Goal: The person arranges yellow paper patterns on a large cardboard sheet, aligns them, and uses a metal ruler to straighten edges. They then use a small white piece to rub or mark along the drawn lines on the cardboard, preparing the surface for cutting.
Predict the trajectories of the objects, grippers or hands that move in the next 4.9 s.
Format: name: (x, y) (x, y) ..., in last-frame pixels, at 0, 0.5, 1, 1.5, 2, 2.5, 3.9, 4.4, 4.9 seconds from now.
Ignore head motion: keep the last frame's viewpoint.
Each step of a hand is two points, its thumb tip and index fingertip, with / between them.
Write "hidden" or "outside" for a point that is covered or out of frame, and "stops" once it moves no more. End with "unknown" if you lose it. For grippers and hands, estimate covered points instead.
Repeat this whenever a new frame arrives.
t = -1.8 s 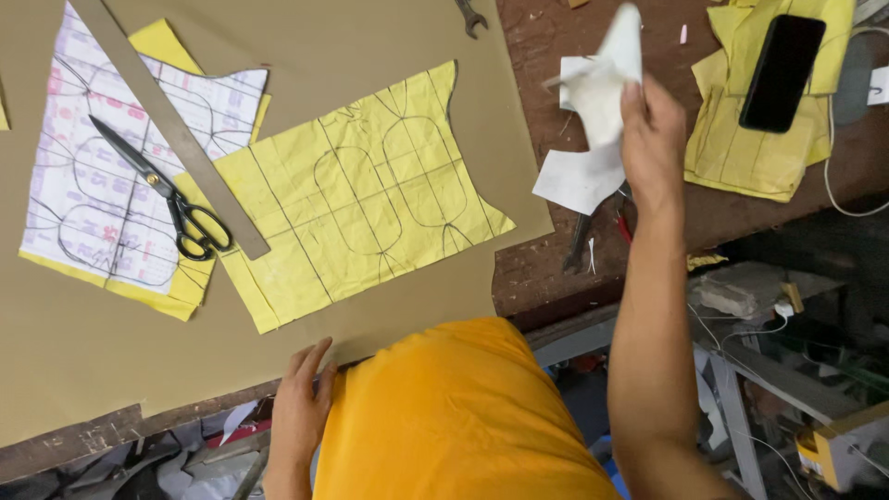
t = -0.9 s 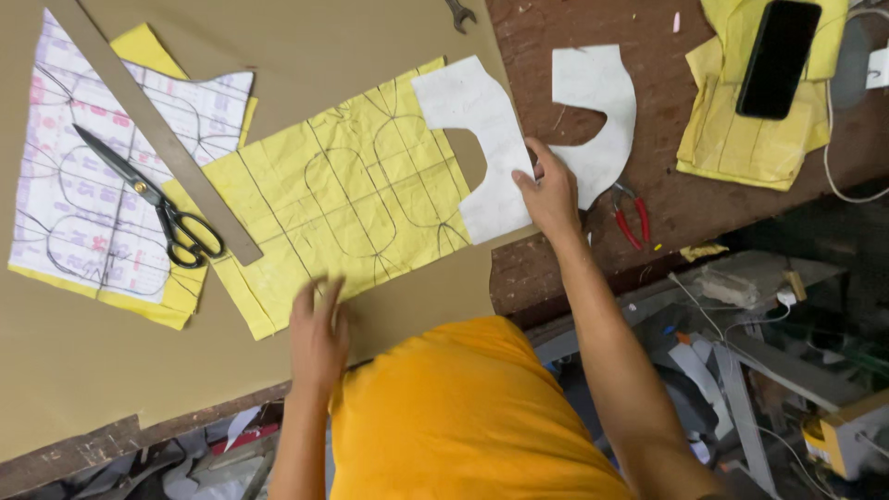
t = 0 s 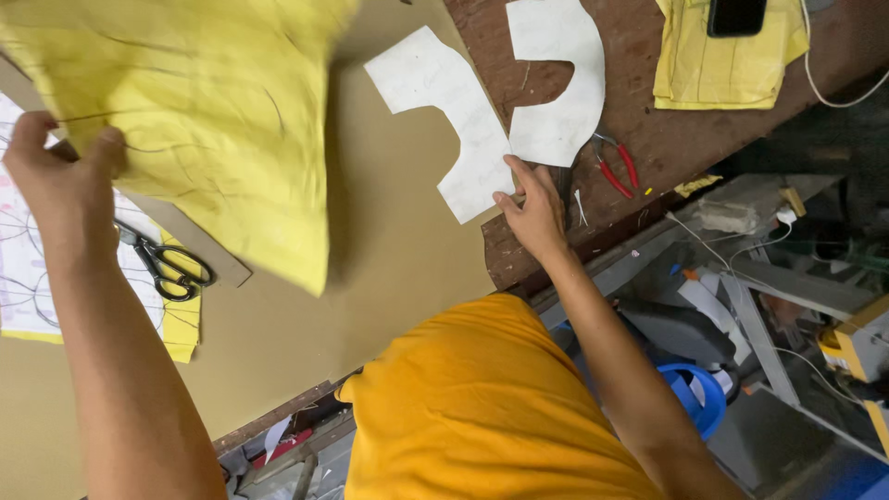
large yellow paper pattern with drawn ovals: (201, 118) (295, 202) (281, 213) (310, 217) (314, 225) (326, 238) (292, 180) stops
white C-shaped pattern piece: (472, 118) (451, 117) (451, 117) (451, 117) (451, 117) (451, 117) (451, 117) (436, 108) (416, 108)
left hand: (115, 142)/(87, 122) (229, 229)/(209, 217) (256, 246)/(224, 240) (245, 245)/(204, 223) (250, 257)/(230, 228) (276, 261)/(228, 224) (282, 266)/(230, 227) (269, 253)/(220, 217) (432, 155)/(377, 102)
right hand: (496, 200)/(509, 157) (475, 200)/(484, 156) (438, 206)/(429, 193) (432, 233)/(431, 203) (430, 242)/(418, 211) (432, 239)/(419, 209) (488, 99)/(504, 62) (475, 130)/(474, 116) (457, 79)/(448, 34)

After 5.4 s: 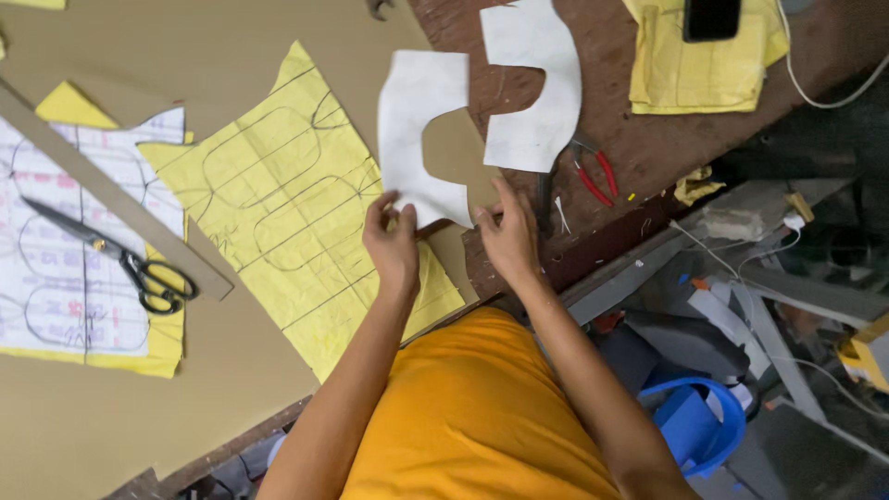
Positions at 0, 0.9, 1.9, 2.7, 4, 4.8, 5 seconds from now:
white C-shaped pattern piece: (403, 132) (410, 129) (413, 125) (392, 87) (261, 98) outside outside
left hand: (414, 210)/(404, 194) (445, 208)/(403, 146) (447, 206)/(405, 145) (452, 194)/(420, 134) (300, 109)/(279, 79) outside outside
right hand: (480, 212)/(499, 177) (505, 191)/(520, 168) (581, 128)/(596, 108) (501, 175)/(511, 168) (298, 133)/(294, 108) (362, 87)/(347, 50) (359, 87)/(346, 52)

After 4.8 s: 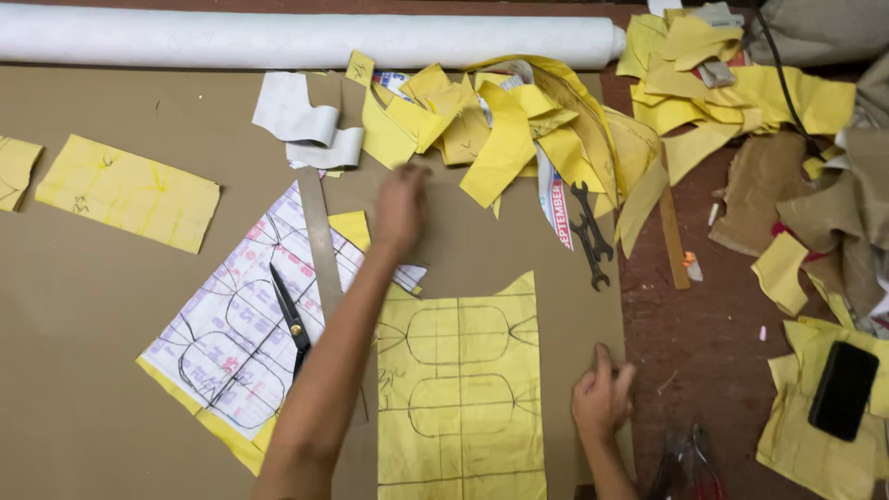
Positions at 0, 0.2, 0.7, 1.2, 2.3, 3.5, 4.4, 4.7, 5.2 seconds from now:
narrow yellow paper pattern strip: (503, 142) (503, 142) (492, 156) (471, 119) (389, 188) (631, 400) (636, 401) (637, 402) (633, 407)
left hand: (414, 198)/(426, 170) (428, 184)/(433, 160) (444, 186)/(433, 174) (428, 129)/(409, 98) (396, 270)/(364, 193) (673, 446)/(666, 386) (662, 454)/(653, 382) (661, 458)/(651, 381) (649, 457)/(654, 386)
right hand: (596, 375)/(601, 346) (594, 374)/(600, 348) (590, 376)/(595, 351) (587, 384)/(593, 360) (608, 391)/(615, 365) (695, 492)/(708, 461) (699, 492)/(702, 461) (699, 494)/(702, 462) (770, 490)/(749, 458)

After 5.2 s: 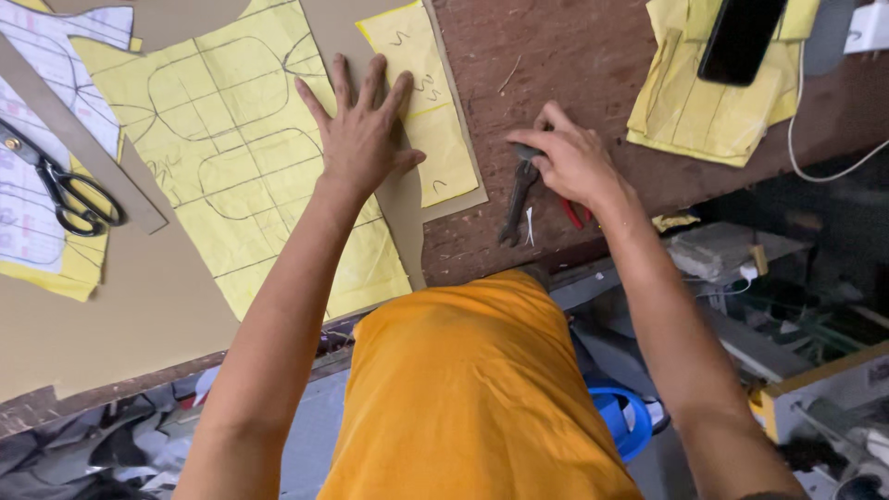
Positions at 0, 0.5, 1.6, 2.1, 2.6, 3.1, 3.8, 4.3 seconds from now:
large silver wrench: (525, 174) (523, 181) (526, 127) (453, 67) (400, 95) (422, 109) stops
small black wrench: (514, 211) (514, 211) (514, 211) (514, 211) (514, 211) (533, 178) (444, 173) (414, 145)
red-handled pliers: (574, 211) (563, 191) (573, 180) (575, 199) stops
left hand: (419, 163)/(405, 76) (422, 170)/(396, 77) (421, 191)/(396, 88) (424, 190)/(390, 86) (422, 191)/(381, 86) (435, 222)/(420, 177) (422, 221)/(411, 181) (421, 222)/(408, 181)
right hand: (537, 157)/(513, 129) (530, 144)/(527, 134) (572, 130)/(569, 122) (483, 118)/(478, 108) (439, 132)/(438, 129) (541, 186)/(534, 167) (445, 199)/(442, 189) (418, 157)/(417, 147)

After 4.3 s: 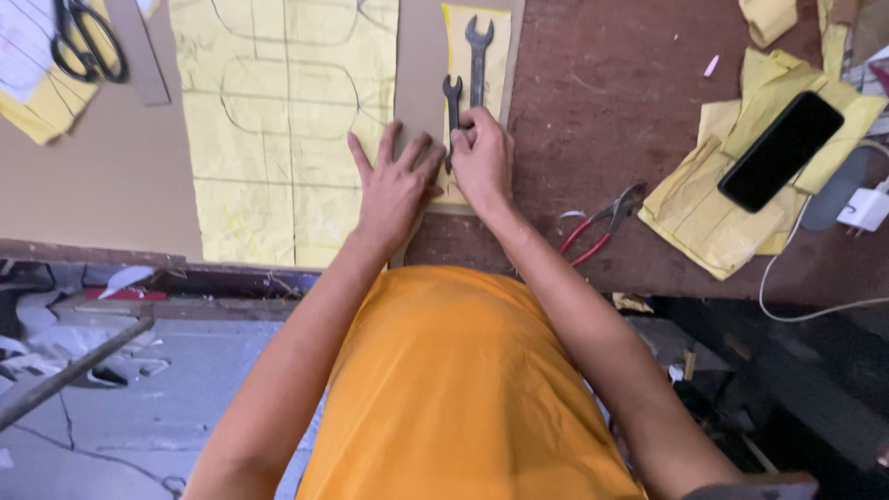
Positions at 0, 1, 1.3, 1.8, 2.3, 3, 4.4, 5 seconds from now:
large yellow paper pattern with drawn ovals: (289, 125) (289, 125) (289, 125) (289, 125) (289, 125) (289, 125) (289, 125) (272, 171)
narrow yellow paper pattern strip: (478, 94) (484, 119) (483, 118) (484, 119) (486, 119) (485, 117) (453, 144) (453, 144)
left hand: (434, 190)/(441, 145) (435, 202)/(446, 180) (438, 200)/(447, 185) (432, 198)/(445, 191) (433, 199)/(445, 192) (437, 201)/(444, 194) (390, 256)/(400, 232) (323, 229)/(266, 182)
right hand: (458, 128)/(461, 118) (493, 199)/(494, 186) (489, 206)/(493, 185) (494, 199)/(493, 191) (494, 197)/(493, 191) (495, 199)/(493, 193) (539, 157)/(542, 137) (521, 152)/(523, 131)

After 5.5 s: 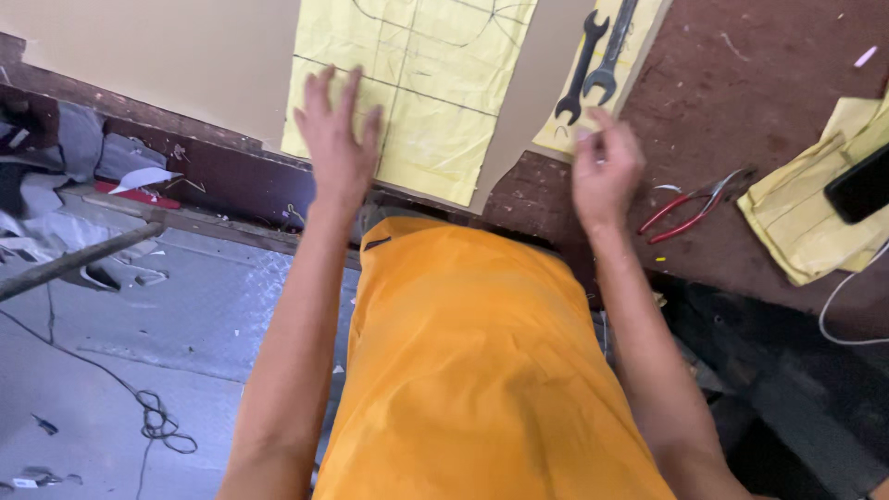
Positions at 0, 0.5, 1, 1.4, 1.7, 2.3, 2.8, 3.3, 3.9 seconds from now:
large yellow paper pattern with drawn ovals: (403, 83) (436, 91) (446, 86) (446, 83) (443, 78) (480, 4) stops
left hand: (380, 110)/(358, 64) (344, 109)/(331, 35) (350, 104)/(342, 30) (352, 106)/(345, 34) (354, 104)/(347, 31) (355, 114)/(359, 30) outside outside outside
right hand: (582, 135)/(589, 111) (506, 136)/(551, 101) (517, 128)/(547, 99) (520, 124)/(548, 96) (538, 124)/(569, 93) (518, 161)/(540, 111) (526, 157)/(547, 110) (538, 150)/(549, 116) (284, 16)/outside

